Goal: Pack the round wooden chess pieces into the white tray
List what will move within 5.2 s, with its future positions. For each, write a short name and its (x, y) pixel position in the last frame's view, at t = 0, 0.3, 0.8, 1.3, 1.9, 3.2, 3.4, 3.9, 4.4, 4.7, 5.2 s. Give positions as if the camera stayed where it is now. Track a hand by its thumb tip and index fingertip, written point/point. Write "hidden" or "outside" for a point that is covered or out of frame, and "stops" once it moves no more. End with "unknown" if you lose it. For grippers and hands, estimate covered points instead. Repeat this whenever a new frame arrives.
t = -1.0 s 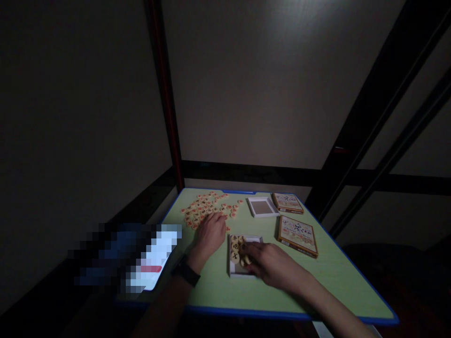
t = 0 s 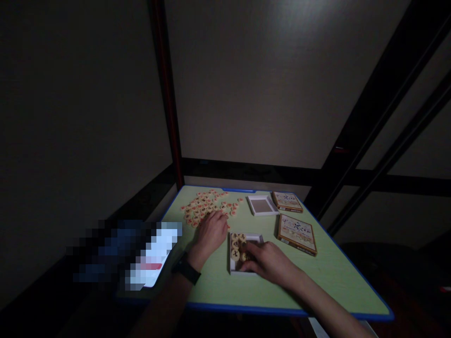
round wooden chess piece with black character: hidden hidden hidden hidden hidden hidden hidden hidden (230, 211) (233, 223) (240, 224)
left hand: (225, 223)/(228, 221) (225, 223)/(228, 222) (224, 223)/(228, 222) (211, 219)/(219, 213) (217, 220)/(217, 219) (208, 219)/(211, 218) (220, 218)/(220, 221) (231, 223)/(231, 230) (222, 208)/(227, 216) (236, 216)/(235, 222) (235, 222)/(233, 218)
right hand: (240, 269)/(244, 257) (243, 266)/(242, 252) (245, 263)/(242, 253) (253, 233)/(249, 231) (231, 210)/(225, 212) (217, 207)/(212, 206) (216, 205)/(211, 203) (211, 210)/(207, 211) (231, 213)/(227, 206) (237, 226)/(230, 218) (242, 229)/(238, 217)

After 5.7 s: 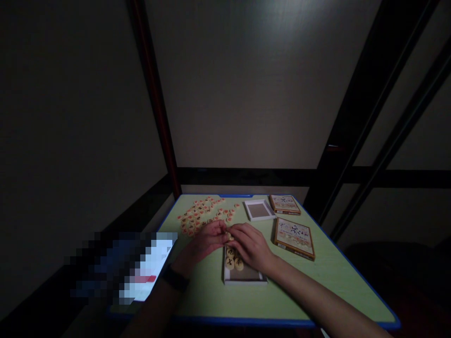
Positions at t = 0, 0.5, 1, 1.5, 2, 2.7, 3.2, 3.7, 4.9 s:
round wooden chess piece with black character: (228, 237) (227, 238) (228, 238) (229, 237) (230, 256) (233, 271) (233, 270) (232, 273) (230, 274)
left hand: (230, 239)/(225, 232) (230, 243)/(224, 235) (230, 241)/(224, 234) (229, 240)/(224, 234) (228, 224)/(222, 229) (230, 232)/(228, 236) (230, 231)/(227, 238) (230, 231)/(227, 238) (227, 237)/(225, 246)
right hand: (230, 243)/(224, 230) (229, 245)/(223, 234) (230, 244)/(224, 234) (230, 243)/(227, 235) (227, 262)/(223, 251) (231, 281)/(230, 272) (229, 290)/(230, 276) (230, 294)/(224, 266) (240, 267)/(234, 255)

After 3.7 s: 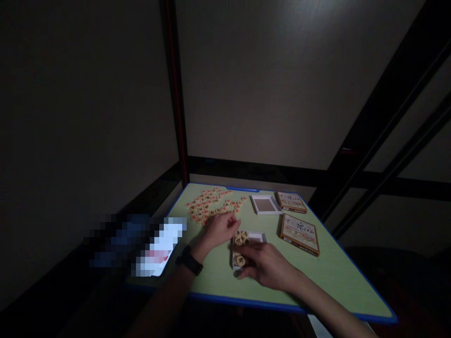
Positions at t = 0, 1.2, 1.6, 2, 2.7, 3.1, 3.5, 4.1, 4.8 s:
round wooden chess piece with black character: hidden hidden hidden hidden hidden (205, 199) (245, 224) (251, 260) (251, 263)
right hand: (237, 278)/(232, 253) (248, 255)/(242, 244) (243, 221)/(238, 222) unknown

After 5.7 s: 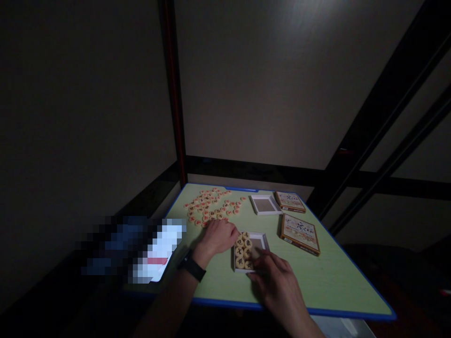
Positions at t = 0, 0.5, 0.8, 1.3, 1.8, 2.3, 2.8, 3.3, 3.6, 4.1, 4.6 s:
round wooden chess piece: hidden hidden hidden hidden (219, 206) (254, 256) (253, 256) hidden hidden hidden (256, 226)
left hand: (234, 229)/(232, 236) (234, 229)/(232, 236) (225, 214)/(224, 219) (195, 203)/(201, 200) unknown
right hand: (257, 272)/(254, 267) (257, 272)/(255, 267) (261, 230)/(256, 229) (220, 211)/(218, 213) (221, 208)/(217, 207) (256, 259)/(248, 256) (254, 262)/(251, 269) (262, 251)/(254, 255) (258, 248)/(248, 248) (262, 266)/(252, 268) (259, 227)/(251, 229)

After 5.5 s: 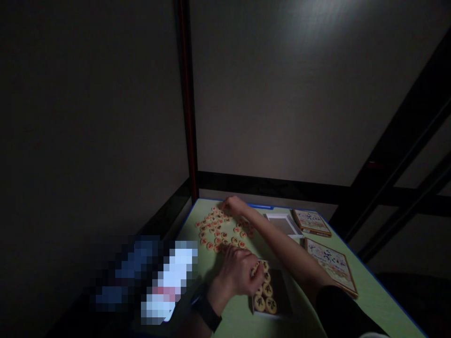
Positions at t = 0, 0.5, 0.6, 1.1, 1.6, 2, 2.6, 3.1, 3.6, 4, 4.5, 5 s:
left hand: (259, 267)/(254, 273) (259, 269)/(255, 273) (259, 270)/(255, 273) (258, 270)/(256, 272) (259, 271)/(257, 274) (263, 276)/(259, 279) (260, 274)/(258, 275) (252, 258)/(252, 262) (251, 240)/(252, 247) (262, 264)/(262, 268) (271, 273)/(268, 273) (269, 272)/(266, 273)
right hand: (227, 212)/(221, 213) (219, 214)/(212, 216) (215, 215)/(208, 216) (219, 213)/(215, 214) (252, 210)/(245, 211) (247, 215)/(244, 217) (225, 210)/(223, 212) (246, 218)/(240, 213) (266, 248)/(261, 240) (232, 226)/(227, 225) (234, 222)/(233, 219) (243, 212)/(242, 213)

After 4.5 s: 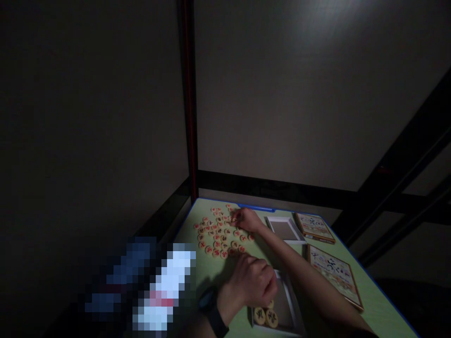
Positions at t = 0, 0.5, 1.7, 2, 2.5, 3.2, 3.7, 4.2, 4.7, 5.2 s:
round wooden chess piece with red character: hidden hidden hidden hidden hidden (264, 240) (280, 248) (273, 271) (272, 274) (270, 273)
round wooden chess piece with red character: hidden hidden hidden hidden hidden (257, 233) (264, 245) stops
left hand: (271, 280)/(268, 280) (269, 280)/(267, 280) (273, 284)/(271, 290) (275, 284)/(274, 290) (269, 275)/(268, 283) (255, 229)/(257, 240) (270, 242)/(266, 240) (269, 254)/(262, 239) (268, 253)/(260, 238) (268, 257)/(262, 241)
right hand: (234, 224)/(233, 221) (244, 214)/(242, 215) (236, 222)/(228, 222) (228, 218)/(221, 219) (212, 211)/(213, 210) (266, 244)/(260, 236) (279, 253)/(273, 247) (281, 277)/(270, 275) (276, 279)/(270, 279) (276, 279)/(267, 272)

